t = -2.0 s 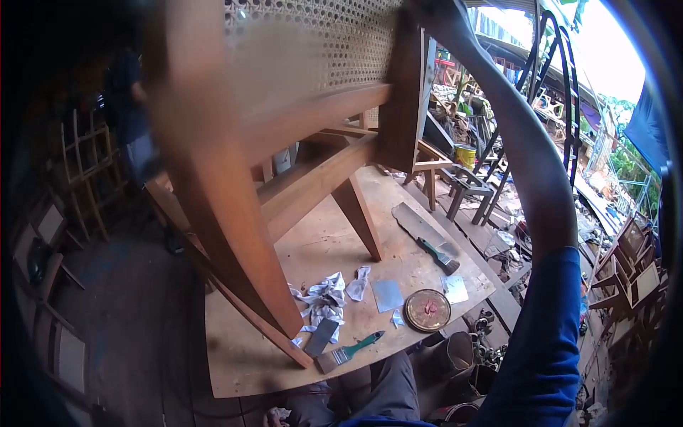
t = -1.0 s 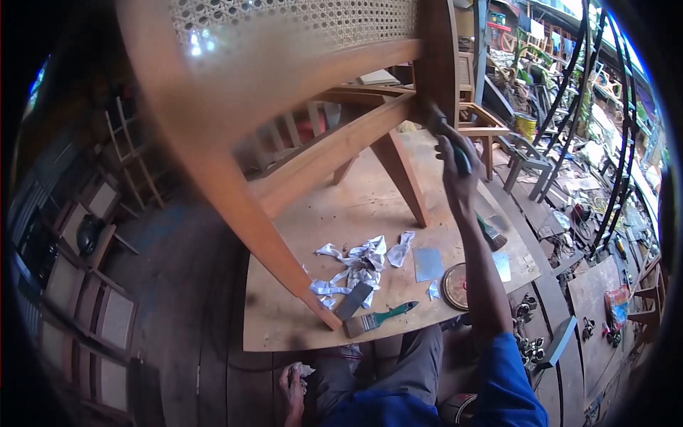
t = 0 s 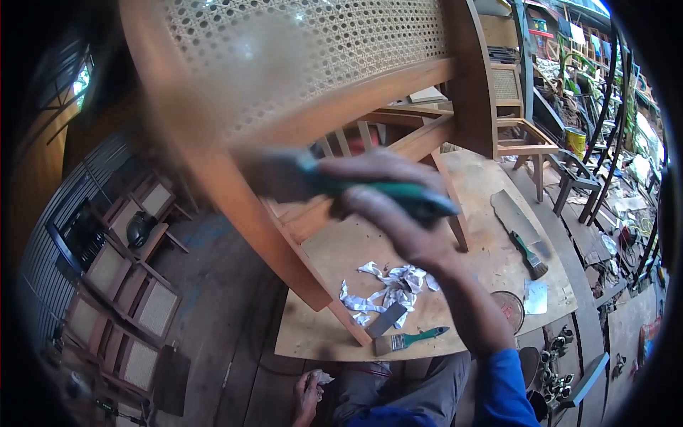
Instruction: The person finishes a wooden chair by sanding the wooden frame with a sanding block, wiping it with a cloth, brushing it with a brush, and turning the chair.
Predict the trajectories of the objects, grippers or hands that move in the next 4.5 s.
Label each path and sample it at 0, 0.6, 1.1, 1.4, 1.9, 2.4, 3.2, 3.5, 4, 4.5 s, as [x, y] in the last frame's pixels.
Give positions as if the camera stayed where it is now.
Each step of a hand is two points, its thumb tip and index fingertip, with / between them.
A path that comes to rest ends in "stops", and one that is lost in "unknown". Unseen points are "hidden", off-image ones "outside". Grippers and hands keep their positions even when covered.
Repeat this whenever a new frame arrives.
wooden chair with cane back: [320, 120] [320, 120] [320, 120] [320, 120] [341, 145] [331, 144] [324, 152] stops
green-handled brush with dark bristles: [341, 186] [355, 278] [479, 260] [490, 211] [490, 208] [492, 258] [402, 319] [405, 317] [412, 291] [455, 255]
crumpled stained white cloth: [320, 379] [323, 378] [317, 345] [325, 321] [308, 319] [270, 282] [330, 356] [324, 365] [332, 379] [332, 379]
left hand: [316, 373]/[321, 372] [318, 373]/[324, 372] [315, 328]/[320, 337] [318, 302]/[320, 287] [299, 297]/[307, 290] [265, 267]/[270, 261] [327, 343]/[333, 345] [325, 357]/[330, 354] [333, 370]/[337, 367] [333, 369]/[338, 367]
right hand: [348, 196]/[332, 168] [381, 287]/[371, 269] [481, 226]/[481, 209] [496, 177]/[490, 157] [497, 177]/[496, 157] [503, 225]/[504, 198] [394, 319]/[392, 304] [417, 322]/[416, 314] [402, 298]/[414, 285] [447, 252]/[444, 250]

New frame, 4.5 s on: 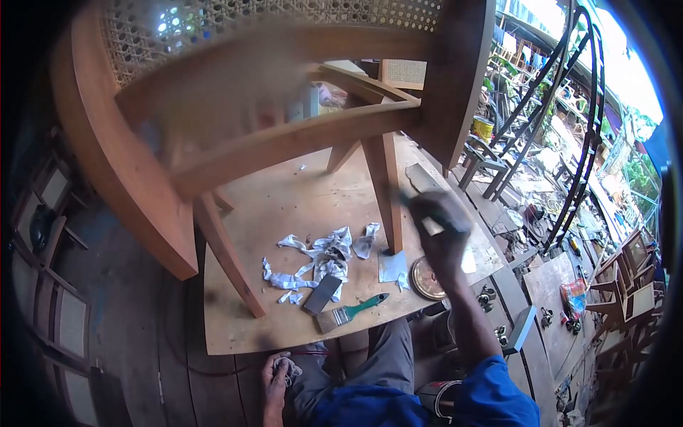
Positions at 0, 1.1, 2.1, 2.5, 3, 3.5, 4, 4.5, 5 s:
green-handled brush with dark bristles: [427, 211] hidden [389, 113] [394, 148] [260, 111] [275, 183] [369, 253] [387, 266] [387, 266]
crumpled stained white cloth: [288, 369] [298, 359] [299, 374] [289, 376] [285, 390] [290, 388] [297, 389] [302, 380] [300, 357]
left hand: [286, 359]/[289, 355] [297, 350]/[300, 346] [298, 366]/[302, 363] [288, 367]/[291, 364] [282, 382]/[283, 378] [289, 377]/[291, 373] [296, 381]/[298, 377] [301, 371]/[302, 367] [292, 357]/[290, 342]
right hand: [416, 210]/[416, 207] outside [391, 126]/[388, 111] [390, 144]/[388, 140] [273, 102]/[265, 101] [268, 163]/[256, 171] [381, 247]/[373, 251] [348, 298]/[344, 289] [333, 288]/[331, 282]

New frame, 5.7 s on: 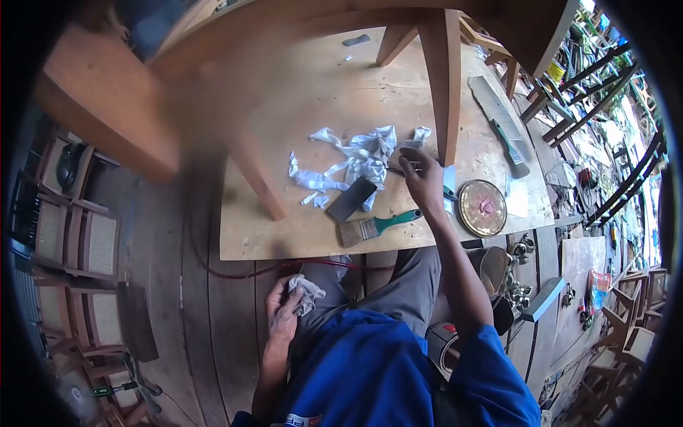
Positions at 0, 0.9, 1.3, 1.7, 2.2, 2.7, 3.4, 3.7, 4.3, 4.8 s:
crumpled stained white cloth: [304, 292] [95, 157] [136, 184] hidden [476, 276] [491, 270] [503, 265] [500, 264] [513, 244] [535, 205]
left hand: [300, 288]/[301, 277] [280, 290]/[284, 283] [279, 297]/[283, 294] [289, 299]/[292, 295] [300, 294]/[305, 289] [300, 300]/[302, 297] [310, 294]/[312, 291] [318, 300]/[321, 294] unknown
right hand: [403, 156]/[404, 149] [131, 148]/[78, 161] [178, 174]/[121, 187] unknown

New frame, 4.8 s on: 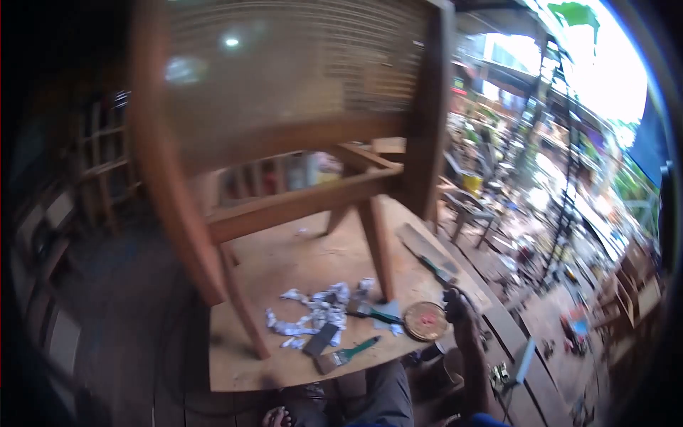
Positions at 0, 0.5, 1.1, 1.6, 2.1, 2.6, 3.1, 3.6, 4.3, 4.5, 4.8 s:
crumpled stained white cloth: [450, 295] [163, 220] [114, 101] outside [244, 336] [353, 359] [461, 340] [460, 348] [459, 358] stops
left hand: [283, 408]/[285, 407] [283, 413]/[284, 412] [271, 414]/[272, 412] [275, 412]/[276, 411] [278, 415]/[280, 415] [292, 403]/[295, 403] [292, 408]/[294, 405] [282, 417]/[282, 416] [285, 413]/[285, 411] stops
right hand: [463, 295]/[451, 290] [184, 226]/[154, 223] [142, 118]/[112, 117] [132, 10]/[121, 6] [259, 334]/[249, 333] [351, 343]/[342, 344] [457, 339]/[459, 336] [450, 361]/[448, 362] [458, 352]/[457, 351] stops

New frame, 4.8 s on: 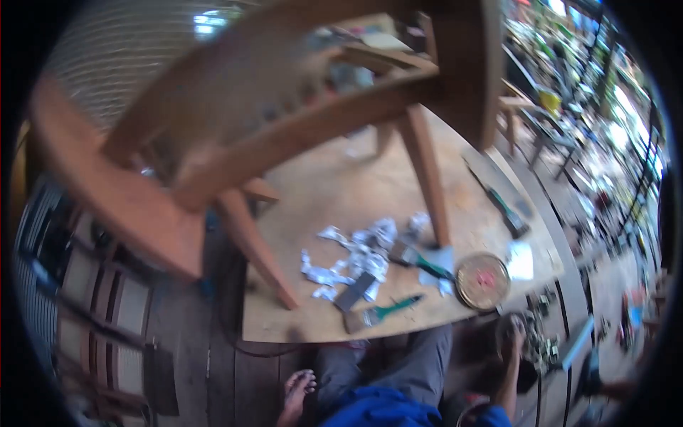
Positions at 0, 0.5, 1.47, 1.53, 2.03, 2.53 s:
crumpled stained white cloth: [512, 326] [527, 294] outside [511, 23] hidden hidden
left hand: [307, 375]/[309, 372] [303, 375]/[306, 373] [313, 364]/[316, 362] [311, 363]/[314, 359] [310, 359]/[314, 358] [307, 357]/[309, 356]
right hand: [513, 319]/[512, 316] [519, 314]/[518, 313] outside [517, 53]/[511, 19] unknown

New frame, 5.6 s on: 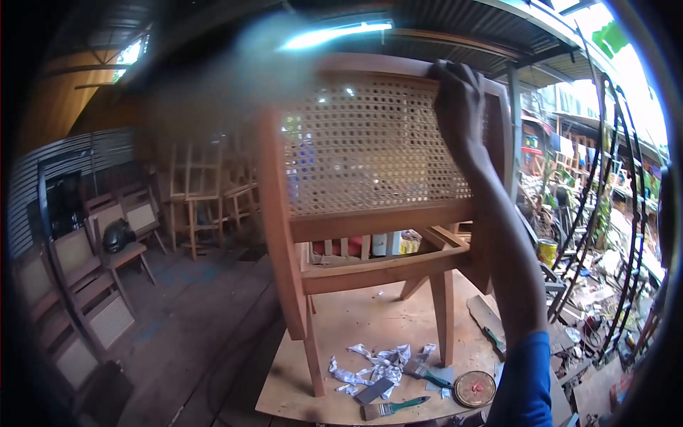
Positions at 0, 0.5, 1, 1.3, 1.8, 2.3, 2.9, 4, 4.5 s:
green-handled brush with dark bristles: [429, 376] [429, 376] [429, 376] [429, 376] [429, 376] [429, 376] [429, 376] [442, 366] [523, 101]
crumpled stained white cloth: hidden hidden hidden [256, 76] [409, 72] [506, 96] [464, 351] hidden hidden

